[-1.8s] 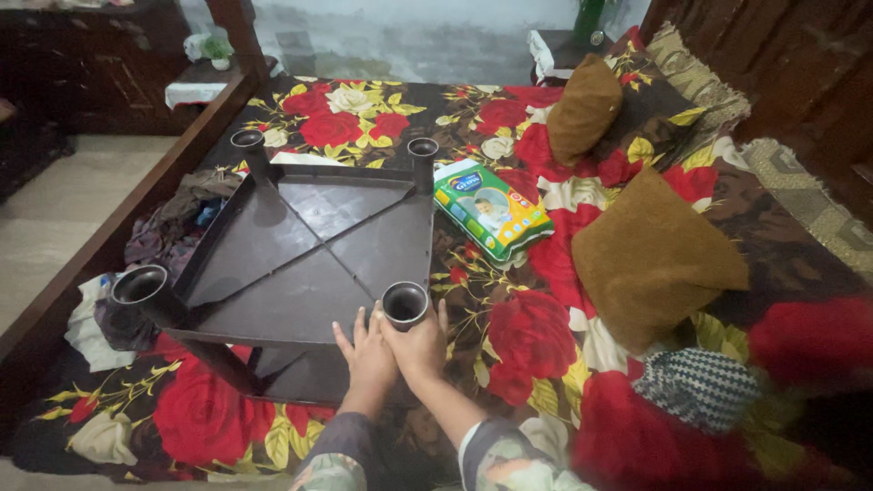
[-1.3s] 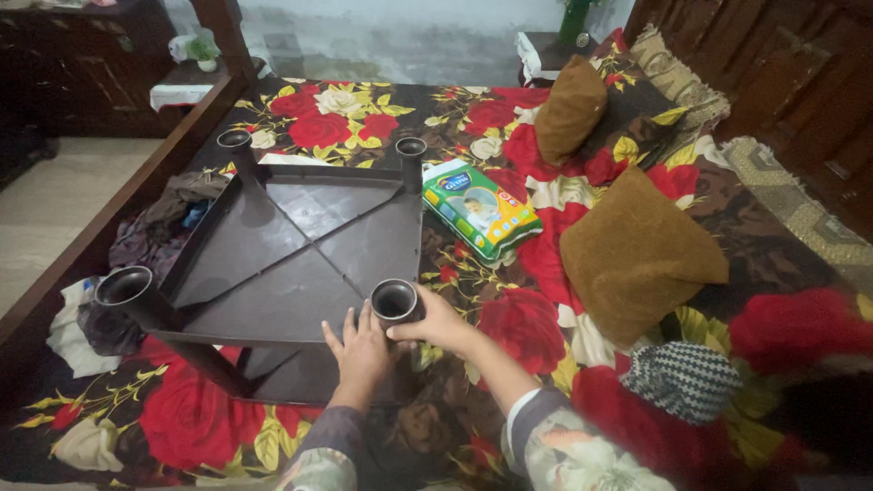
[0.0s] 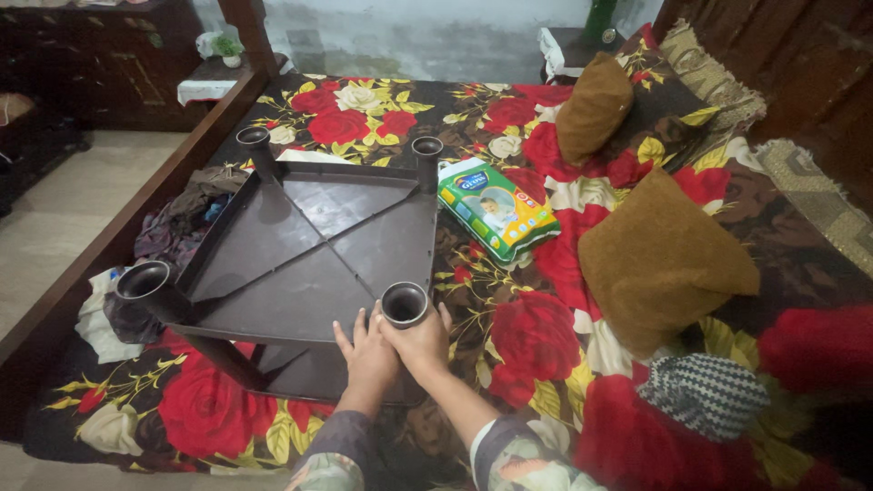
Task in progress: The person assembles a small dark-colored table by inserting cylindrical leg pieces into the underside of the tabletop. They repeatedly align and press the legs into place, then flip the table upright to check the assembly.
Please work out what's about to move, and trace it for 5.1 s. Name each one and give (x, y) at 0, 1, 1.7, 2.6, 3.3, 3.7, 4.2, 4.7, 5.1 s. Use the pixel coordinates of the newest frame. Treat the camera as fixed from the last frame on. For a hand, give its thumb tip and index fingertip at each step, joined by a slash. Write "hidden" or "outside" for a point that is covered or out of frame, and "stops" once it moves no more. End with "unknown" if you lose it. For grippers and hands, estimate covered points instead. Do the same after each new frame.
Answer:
dark cylindrical table leg: (404, 310) (400, 313) (404, 311) (392, 317) (386, 320) (389, 318) (392, 319) (391, 319) (404, 314)
left hand: (393, 338)/(386, 305) (417, 352)/(382, 307) (389, 334)/(385, 303) (407, 350)/(385, 311) (401, 337)/(388, 306) (405, 346)/(389, 310) (413, 355)/(389, 312) (402, 343)/(387, 312) (400, 350)/(388, 315)
right hand: (379, 317)/(396, 304) (387, 341)/(385, 321) (378, 322)/(390, 308) (374, 341)/(369, 296) (371, 347)/(370, 327) (362, 326)/(378, 323) (365, 322)/(379, 321) (378, 326)/(373, 294) (381, 325)/(393, 305)

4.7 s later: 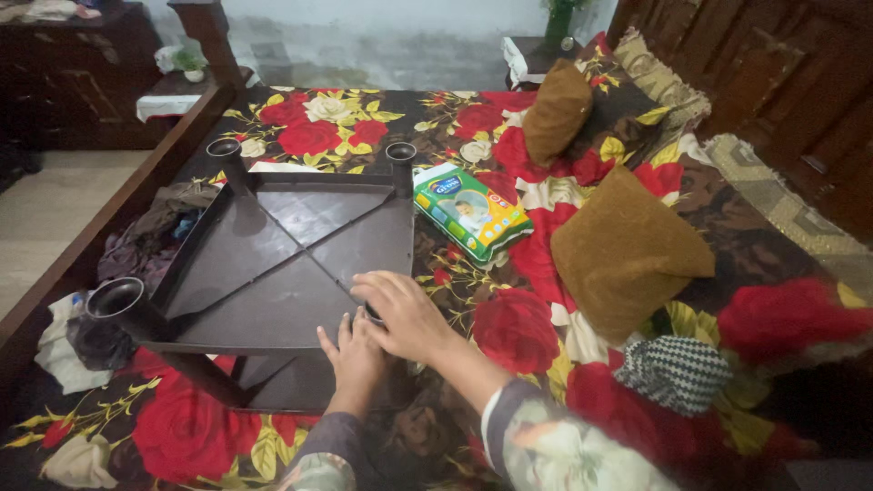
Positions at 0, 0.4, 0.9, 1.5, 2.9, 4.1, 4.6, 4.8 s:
dark cylindrical table leg: (378, 314) (375, 306) (354, 305) (347, 311) (351, 315) (339, 317) stops
right hand: (365, 322)/(359, 291) (367, 323)/(378, 304) (365, 313)/(378, 307) (361, 318)/(373, 306) (367, 325)/(382, 306) (362, 325)/(397, 282) (363, 313)/(374, 312) (364, 312)/(378, 311)

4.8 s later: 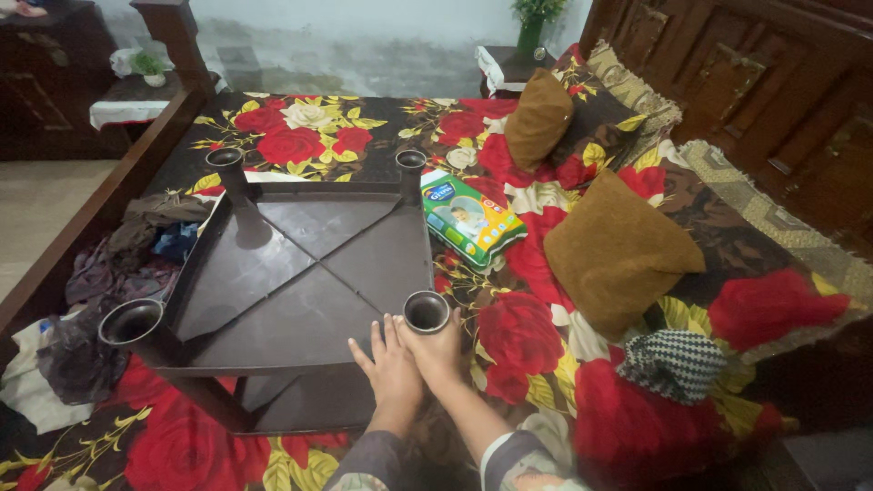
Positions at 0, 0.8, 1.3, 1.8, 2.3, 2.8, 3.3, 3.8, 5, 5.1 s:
dark brown plastic two-tier table: (310, 277) (310, 277) (309, 276) (322, 269) (351, 256) (348, 253) (343, 255) (328, 267) stops
dark cylindrical table leg: (426, 318) (429, 321) (425, 317) (423, 337) (267, 347) (243, 321) stops
dark cylindrical table leg: (411, 176) (411, 176) (411, 176) (411, 176) (411, 176) (411, 176) (477, 255) (472, 293) (461, 293) (463, 290)
left hand: (411, 349)/(395, 315) (421, 353)/(396, 317) (408, 352)/(393, 317) (423, 371)/(406, 327) (274, 393)/(262, 350) (380, 353)/(371, 357) (426, 324)/(423, 298) (435, 328)/(420, 303) (413, 343)/(405, 318) (414, 343)/(405, 318)
right hand: (399, 319)/(411, 317) (403, 333)/(406, 322) (401, 321)/(415, 316) (399, 335)/(410, 331) (268, 392)/(286, 349) (386, 301)/(382, 283) (441, 278)/(457, 236) (413, 323)/(428, 289) (415, 318)/(426, 302) (413, 317)/(422, 306)

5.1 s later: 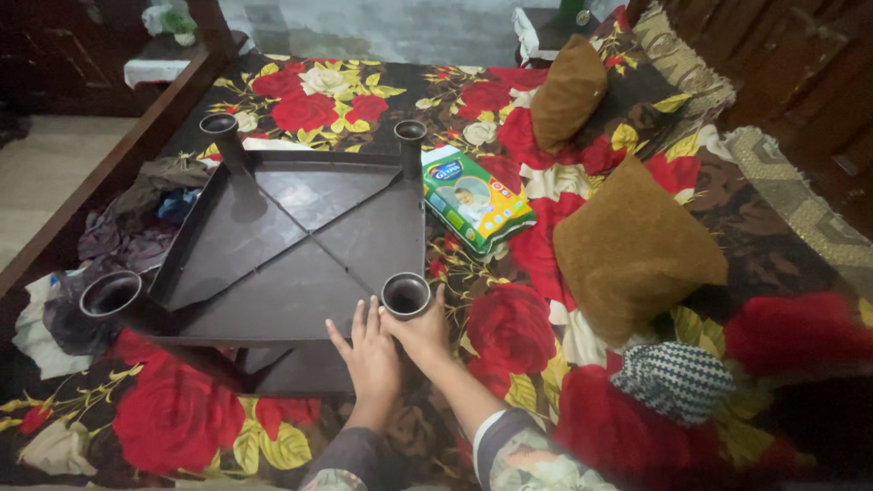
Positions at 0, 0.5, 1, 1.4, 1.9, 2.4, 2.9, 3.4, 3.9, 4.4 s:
dark cylindrical table leg: (406, 301) (418, 314) (420, 316) (416, 308) (418, 317) (417, 315) (414, 319) (407, 341) (401, 322) (406, 326)
left hand: (386, 335)/(380, 309) (388, 331)/(380, 307) (392, 334)/(378, 306) (392, 338)/(376, 306) (398, 333)/(376, 305) (390, 331)/(377, 301) (389, 331)/(376, 302) (410, 339)/(378, 305) (411, 336)/(376, 297) (404, 333)/(377, 298)
right hand: (382, 311)/(395, 299) (382, 314)/(395, 298) (383, 317)/(392, 300) (384, 311)/(395, 303) (384, 320)/(400, 286) (383, 307)/(407, 285) (383, 309)/(401, 291) (370, 317)/(374, 287) (378, 302)/(382, 294) (377, 302)/(381, 294)

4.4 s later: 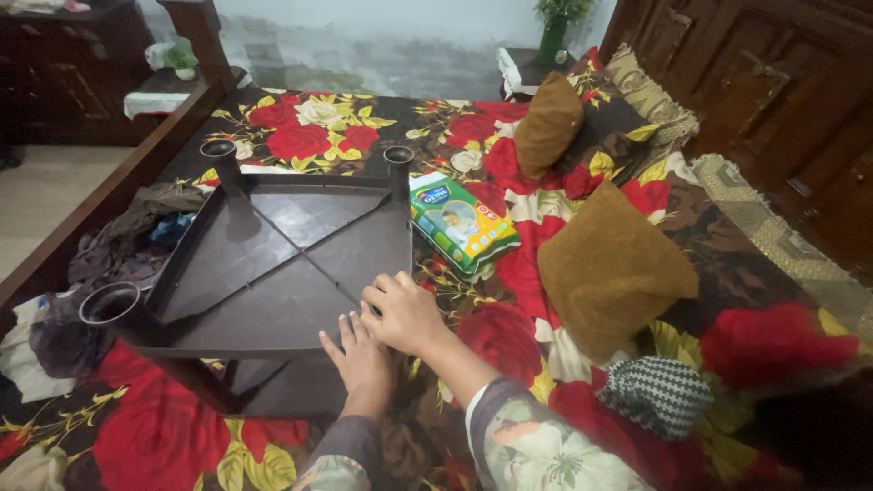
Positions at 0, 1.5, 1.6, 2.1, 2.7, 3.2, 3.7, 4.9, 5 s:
right hand: (363, 308)/(367, 301) (355, 307)/(368, 310) (354, 307)/(367, 308) (366, 326)/(361, 308) (367, 318)/(369, 306) (370, 321)/(371, 308) (364, 315)/(367, 307) (357, 302)/(362, 297) (357, 301)/(362, 298)

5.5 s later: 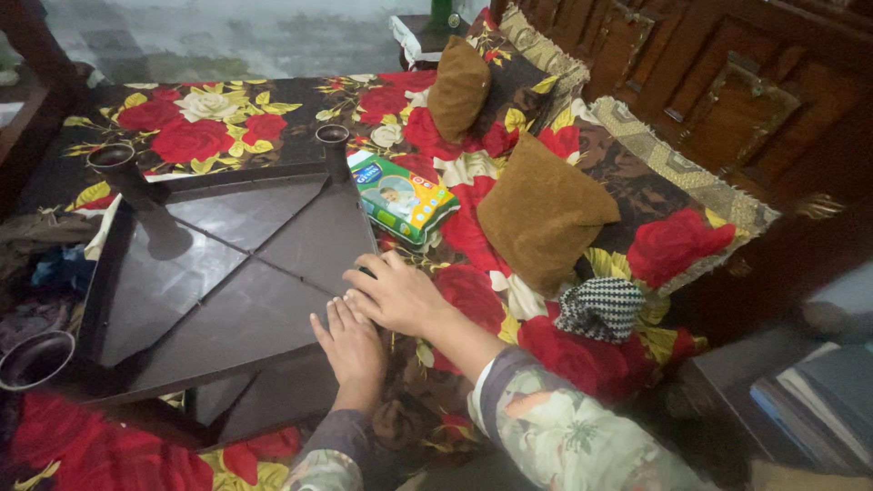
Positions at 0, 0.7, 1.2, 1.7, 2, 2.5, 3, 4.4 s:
right hand: (352, 299)/(349, 279) (347, 288)/(349, 275) (354, 296)/(358, 264) (350, 293)/(358, 268) (349, 292)/(358, 269) (349, 294)/(357, 264) (353, 293)/(356, 270) (366, 307)/(375, 267)

